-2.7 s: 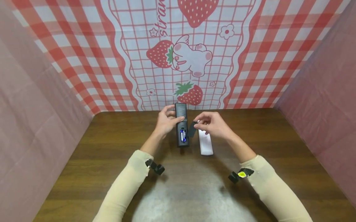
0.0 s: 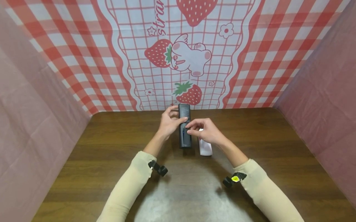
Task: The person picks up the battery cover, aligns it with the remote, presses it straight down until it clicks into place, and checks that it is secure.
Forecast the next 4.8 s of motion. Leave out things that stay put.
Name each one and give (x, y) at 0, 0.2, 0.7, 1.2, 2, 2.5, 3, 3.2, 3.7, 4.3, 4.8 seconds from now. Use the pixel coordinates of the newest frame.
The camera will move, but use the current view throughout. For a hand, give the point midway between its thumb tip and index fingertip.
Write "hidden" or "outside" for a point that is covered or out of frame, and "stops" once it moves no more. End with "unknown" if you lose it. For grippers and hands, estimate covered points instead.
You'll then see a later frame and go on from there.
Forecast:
right hand: (190, 130) (190, 130) (190, 130) (190, 130) (194, 121) (194, 120) (193, 121) stops

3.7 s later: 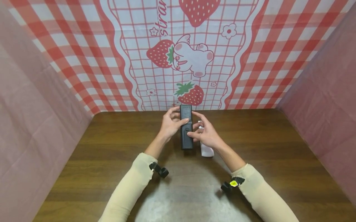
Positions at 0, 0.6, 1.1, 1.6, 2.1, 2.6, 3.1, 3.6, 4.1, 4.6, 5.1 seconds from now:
black remote control: (186, 127) (187, 128) (187, 129) (187, 129) (187, 129) (186, 132) (185, 135) (185, 137) (184, 139) stops
black battery cover: (187, 138) (188, 138) (188, 139) (188, 139) (188, 140) (187, 142) (186, 144) (186, 146) stops
left hand: (188, 113) (188, 114) (188, 114) (188, 115) (187, 115) (186, 119) (185, 122) (185, 125) stops
right hand: (193, 122) (193, 123) (193, 123) (194, 124) (193, 124) (192, 127) (191, 129) (191, 132) stops

